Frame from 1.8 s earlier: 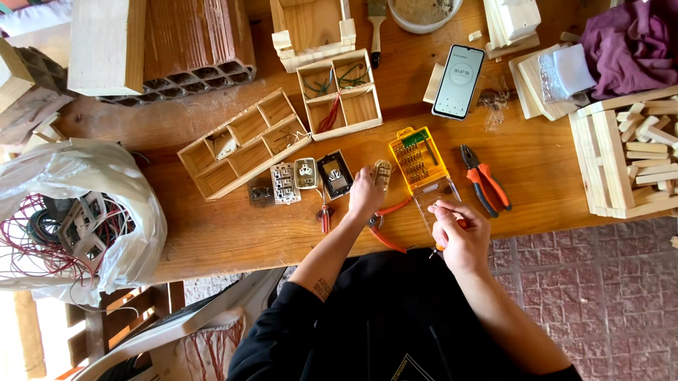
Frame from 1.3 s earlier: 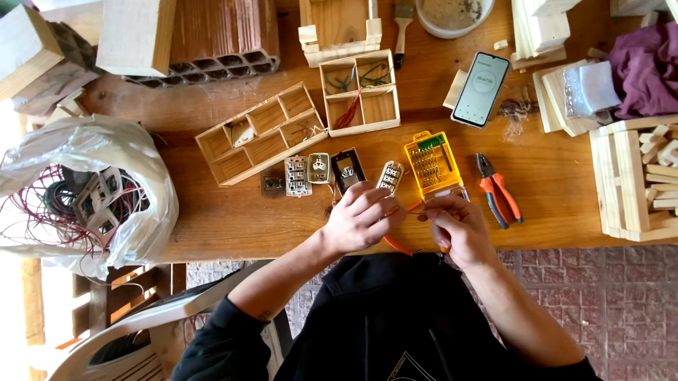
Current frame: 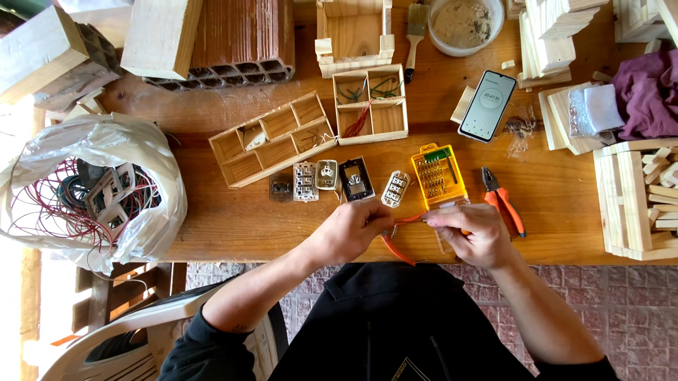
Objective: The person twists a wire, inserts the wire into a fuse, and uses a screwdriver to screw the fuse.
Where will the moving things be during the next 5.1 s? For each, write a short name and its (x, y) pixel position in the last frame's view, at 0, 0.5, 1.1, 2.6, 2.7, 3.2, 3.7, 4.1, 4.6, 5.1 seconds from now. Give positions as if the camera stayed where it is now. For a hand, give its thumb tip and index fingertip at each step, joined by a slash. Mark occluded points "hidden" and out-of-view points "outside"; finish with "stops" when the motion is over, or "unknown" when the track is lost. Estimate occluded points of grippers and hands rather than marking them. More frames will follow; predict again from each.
orange-red handled screwdriver: (465, 231) (464, 229) (464, 227) (432, 227) hidden hidden hidden hidden hidden hidden
short thin white wire: (410, 221) (415, 227) (432, 210) (396, 236) (399, 234) (392, 235) (398, 223) (395, 230) (387, 204) (389, 209)
left hand: (392, 221)/(392, 223) (408, 226)/(404, 246) (387, 205)/(389, 197) (392, 244)/(397, 248) (392, 244)/(396, 246) (389, 244)/(386, 261) (388, 238)/(385, 244) (391, 231)/(395, 239) (385, 210)/(384, 215) (384, 213)/(389, 226)
right hand: (434, 221)/(427, 226) (431, 229)/(425, 234) (440, 208)/(438, 203) (403, 231)/(414, 249) (406, 225)/(415, 253) (407, 231)/(397, 233) (410, 204)/(417, 216) (398, 232)/(401, 227) (394, 210)/(384, 196) (398, 214)/(394, 208)

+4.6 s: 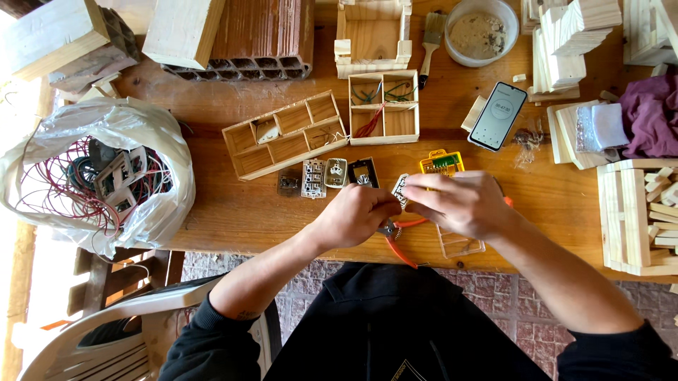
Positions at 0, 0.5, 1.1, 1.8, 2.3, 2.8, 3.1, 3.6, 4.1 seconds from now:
left hand: (399, 206)/(398, 212) (399, 209)/(402, 222) (405, 215)/(399, 230) (394, 210)/(394, 222) (395, 211)/(395, 213) (392, 203)/(393, 212) (392, 210)/(391, 223) (398, 208)/(401, 217) (400, 210)/(406, 215)
right hand: (410, 206)/(401, 191) (413, 211)/(409, 205) (421, 206)/(423, 208) (407, 207)/(398, 197) (406, 208)/(414, 210) (413, 213)/(411, 185) (421, 193)/(420, 190) (415, 202)/(418, 198) (419, 192)/(422, 196)

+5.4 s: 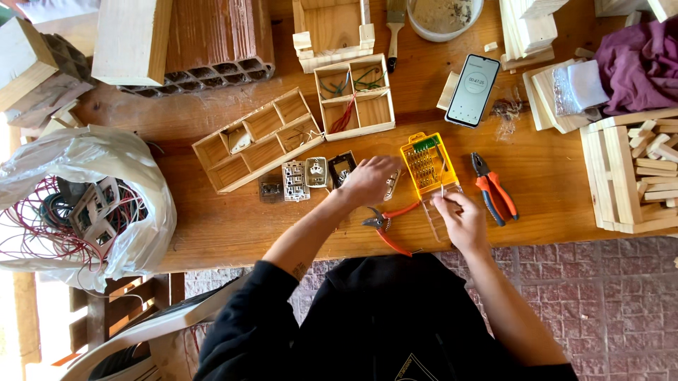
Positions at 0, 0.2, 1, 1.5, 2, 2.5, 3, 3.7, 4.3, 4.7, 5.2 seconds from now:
white fuse terminal block: (390, 185) (388, 186) (394, 198) (389, 220) stops
short thin white wire: (442, 193) (442, 199) (458, 203) (446, 219) (444, 220) (446, 222) (438, 217) (434, 217) (441, 216) (433, 221) (432, 220)
left hand: (383, 183)/(402, 165) (366, 201)/(399, 177) (388, 216)/(383, 183) (389, 234)/(380, 202) (388, 237)/(381, 206) (390, 239)/(383, 207) stops
right hand: (431, 199)/(435, 199) (436, 208)/(441, 206) (471, 207)/(469, 204) (466, 216)/(465, 215) (468, 215)/(465, 219) (467, 214)/(464, 217) (464, 213)/(458, 215) (459, 218)/(455, 219) (460, 213)/(464, 218) (451, 222)/(447, 220) (449, 220)/(447, 218)

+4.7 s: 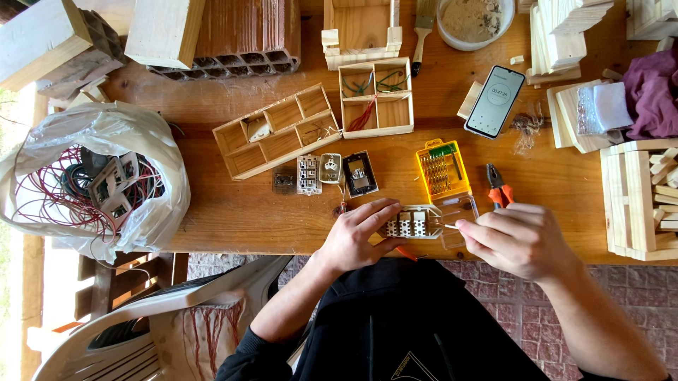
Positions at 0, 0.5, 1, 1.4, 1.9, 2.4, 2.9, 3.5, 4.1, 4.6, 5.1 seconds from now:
white fuse terminal block: (410, 221) (410, 221) (410, 221) (408, 221) (409, 222) (409, 223) (408, 223) (408, 223) (400, 211) (373, 201) (387, 199)
orange-red handled screwdriver: hidden hidden hidden hidden hidden hidden hidden hidden hidden (426, 268) (458, 207)
short thin white wire: (446, 224) (445, 224) (442, 224) (439, 223) (437, 224) (436, 223) (434, 223) (433, 222) (438, 214) (386, 232) (390, 231)
left hand: (404, 240)/(399, 206) (405, 239)/(399, 204) (404, 238)/(398, 204) (402, 237)/(396, 205) (406, 237)/(402, 206) (405, 236)/(404, 208) (404, 237)/(403, 209) (405, 238)/(404, 210) (398, 236)/(375, 167) (353, 185)/(382, 164) (374, 185)/(400, 167)
right hand: (464, 227)/(461, 225) (462, 225)/(460, 223) (458, 224)/(458, 225) (455, 224)/(453, 219) (453, 222)/(442, 219) (447, 223)/(439, 220) (440, 224)/(439, 221) (439, 223)/(432, 221) (415, 212)/(426, 244) (415, 240)/(405, 249) (459, 222)/(461, 205)

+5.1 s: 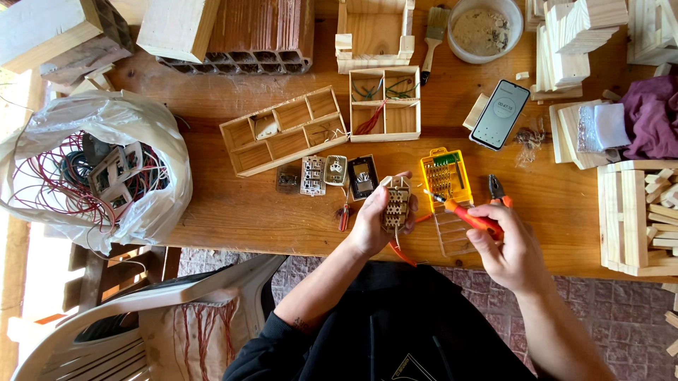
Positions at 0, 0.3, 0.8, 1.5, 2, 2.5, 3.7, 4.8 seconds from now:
white fuse terminal block: (395, 204) (400, 209) (406, 213) (406, 213) (406, 208) (401, 206) (400, 209) (397, 237)
orange-red handled screwdriver: (466, 215) (449, 222) (451, 229) (451, 231) (450, 217) (439, 225) (438, 249) (452, 244)
short thin white wire: (397, 236) (401, 242) (405, 246) (406, 246) (407, 235) (404, 230) hidden hidden
left hand: (384, 189)/(409, 173) (391, 192)/(414, 177) (402, 196)/(422, 182) (403, 199)/(422, 184) (403, 196)/(416, 180) (401, 198)/(411, 177) (406, 228)/(413, 189) (410, 259)/(411, 217)
right hand: (467, 230)/(468, 213) (452, 230)/(454, 216) (445, 237)/(457, 226) (441, 238)/(487, 256) (453, 222)/(467, 199) (439, 229)/(459, 235) (431, 228)/(425, 261) (438, 241)/(433, 240)

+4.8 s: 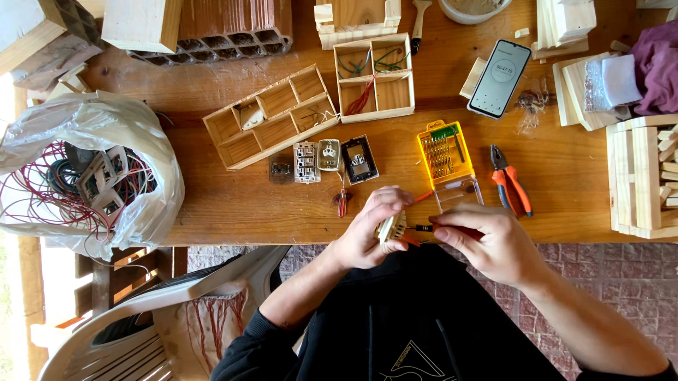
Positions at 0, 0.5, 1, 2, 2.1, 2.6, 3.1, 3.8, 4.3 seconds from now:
white fuse terminal block: (392, 226) (390, 226) (389, 223) (392, 242) (393, 243) (397, 227) (403, 216) (387, 186) (385, 189)
orange-red handled screwdriver: (450, 230) (448, 237) (447, 234) (451, 249) (451, 249) (466, 231) (465, 222) (452, 178) (409, 175)
short thin white wire: hidden hidden hidden hidden hidden hidden (426, 235) (398, 217) (390, 221)
left hand: (407, 248)/(404, 205) (402, 249)/(396, 204) (404, 243)/(398, 199) (408, 267)/(401, 227) (408, 269)/(403, 231) (412, 244)/(399, 204) (394, 222)/(401, 182) (372, 174)/(390, 159) (372, 179)/(381, 162)
right hand: (436, 227)/(430, 226) (431, 234)/(430, 236) (430, 232)/(433, 228) (430, 245)/(432, 251) (434, 240)/(436, 255) (552, 216)/(540, 200) (472, 222)/(482, 206) (450, 183)/(466, 181) (409, 180)/(414, 180)

